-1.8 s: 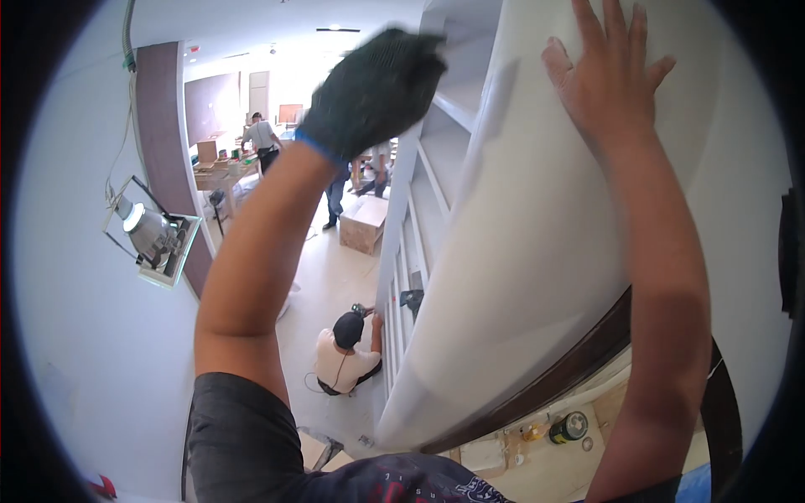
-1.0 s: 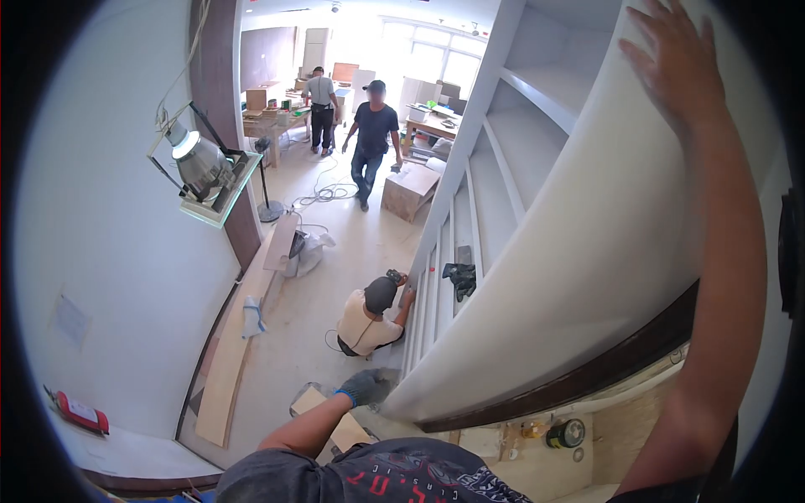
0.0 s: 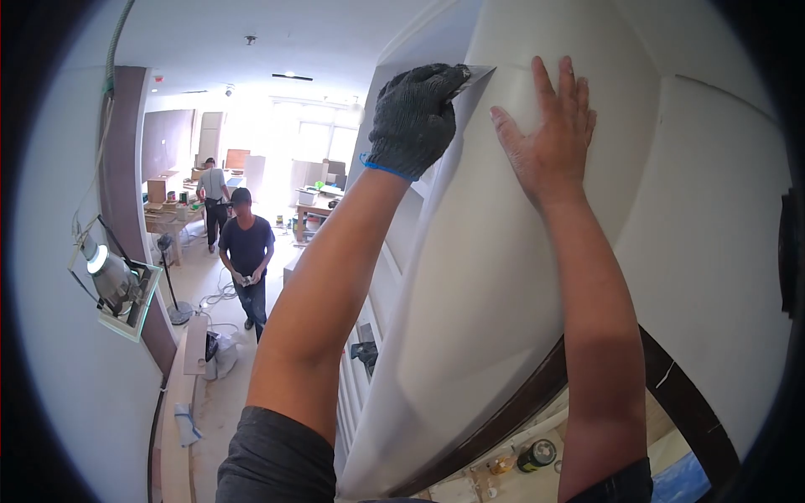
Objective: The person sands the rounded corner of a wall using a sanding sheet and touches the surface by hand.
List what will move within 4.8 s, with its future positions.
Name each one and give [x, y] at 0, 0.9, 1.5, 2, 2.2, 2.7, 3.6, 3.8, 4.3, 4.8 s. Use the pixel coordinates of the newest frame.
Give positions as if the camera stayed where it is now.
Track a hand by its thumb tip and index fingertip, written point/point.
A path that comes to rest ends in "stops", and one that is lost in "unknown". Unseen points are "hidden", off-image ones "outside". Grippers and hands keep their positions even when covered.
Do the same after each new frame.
gray sanding sheet: [470, 78] [491, 78] [500, 78] [503, 81] [505, 81] [504, 79] [500, 83] [509, 77] [508, 81] [506, 83]
left hand: [440, 94]/[461, 74] [459, 93]/[489, 73] [466, 99]/[494, 78] [473, 102]/[501, 79] [475, 103]/[502, 79] [475, 105]/[499, 82] [469, 100]/[490, 77] [480, 103]/[504, 79] [480, 107]/[503, 80] [484, 111]/[499, 82]

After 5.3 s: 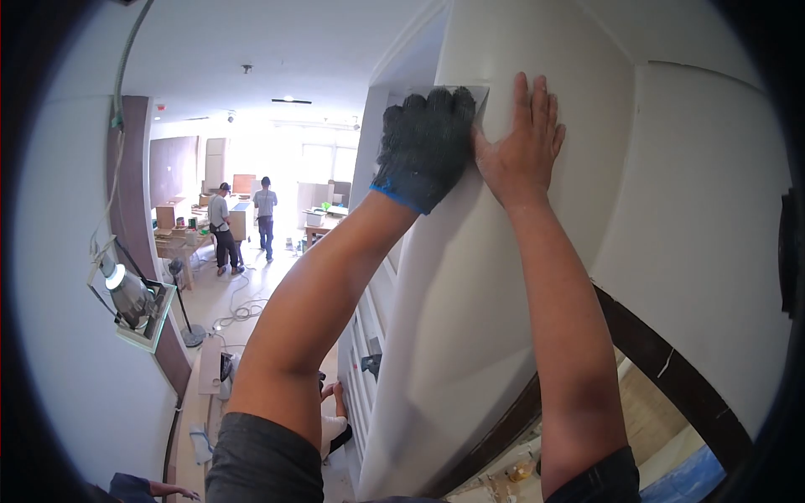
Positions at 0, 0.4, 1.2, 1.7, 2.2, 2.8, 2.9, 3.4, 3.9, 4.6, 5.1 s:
gray sanding sheet: [465, 98] [466, 95] [465, 94] [408, 104] [432, 101] [434, 94] stops
left hand: [453, 130]/[459, 103] [451, 125]/[460, 99] [452, 123]/[461, 93] [397, 121]/[393, 107] [403, 114]/[417, 96] [405, 115]/[425, 94] stops

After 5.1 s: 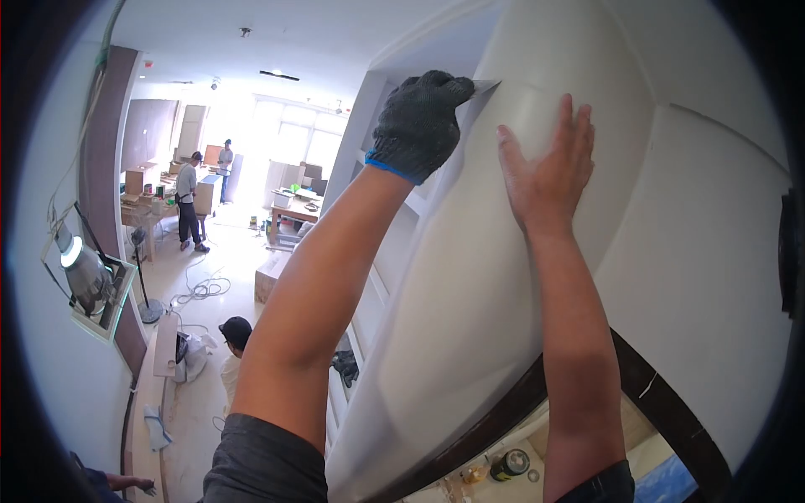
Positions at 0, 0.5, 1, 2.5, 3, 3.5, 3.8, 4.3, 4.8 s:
gray sanding sheet: [482, 88] [486, 90] [490, 90] [343, 474] [330, 490] outside outside [353, 492] [405, 462]
left hand: [443, 103]/[468, 88] [445, 107]/[475, 89] [450, 107]/[479, 89] [333, 481]/[334, 471] unknown

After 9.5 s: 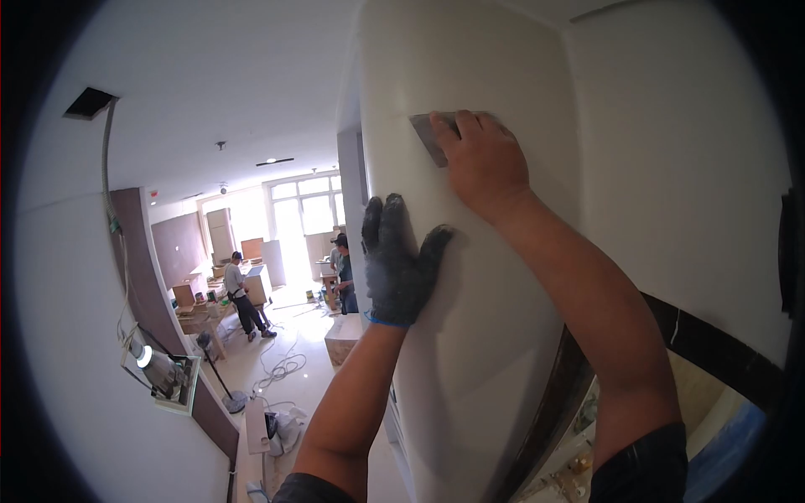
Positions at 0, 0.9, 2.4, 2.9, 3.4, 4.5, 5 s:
gray sanding sheet: [435, 136] [464, 110] [478, 150] [491, 146] [503, 141] [505, 139] [486, 108]
right hand: [456, 149]/[438, 118] [489, 109]/[478, 98] [489, 169]/[473, 133] [508, 160]/[493, 124] [523, 158]/[504, 122] [522, 156]/[517, 128] [482, 136]/[486, 117]

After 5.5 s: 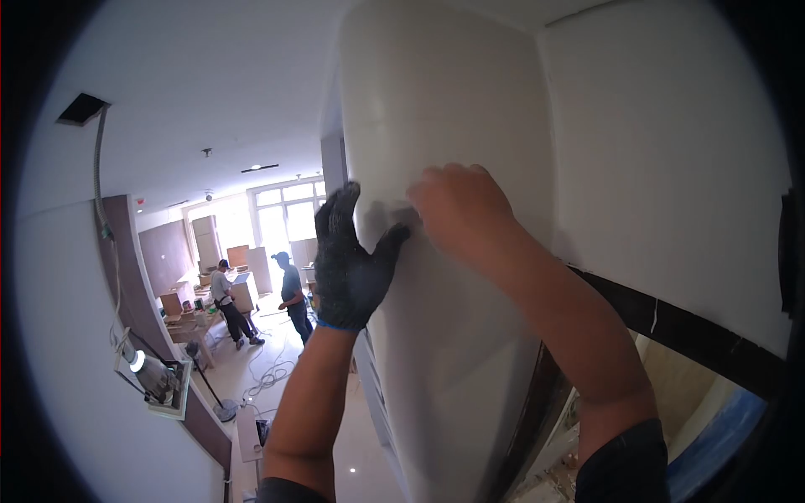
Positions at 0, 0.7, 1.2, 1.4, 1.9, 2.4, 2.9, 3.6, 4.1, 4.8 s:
gray sanding sheet: [438, 129] [405, 155] [404, 153] [405, 151] [405, 147] [410, 152] [406, 146] [405, 146] [411, 151] [419, 150]
left hand: [397, 227]/[361, 194] [370, 164]/[389, 144] [360, 158]/[382, 140] [360, 158]/[382, 141] [360, 159]/[384, 140] [361, 159]/[387, 140] [365, 154]/[385, 140] [366, 151]/[386, 139] [365, 152]/[388, 138] [373, 154]/[399, 140]
right hand: [428, 205]/[427, 207] [429, 177]/[429, 145] [409, 176]/[433, 134] [408, 177]/[434, 134] [408, 174]/[435, 132] [410, 175]/[436, 132] [411, 175]/[437, 131] [409, 174]/[437, 133] [409, 174]/[438, 131] [407, 172]/[445, 125]

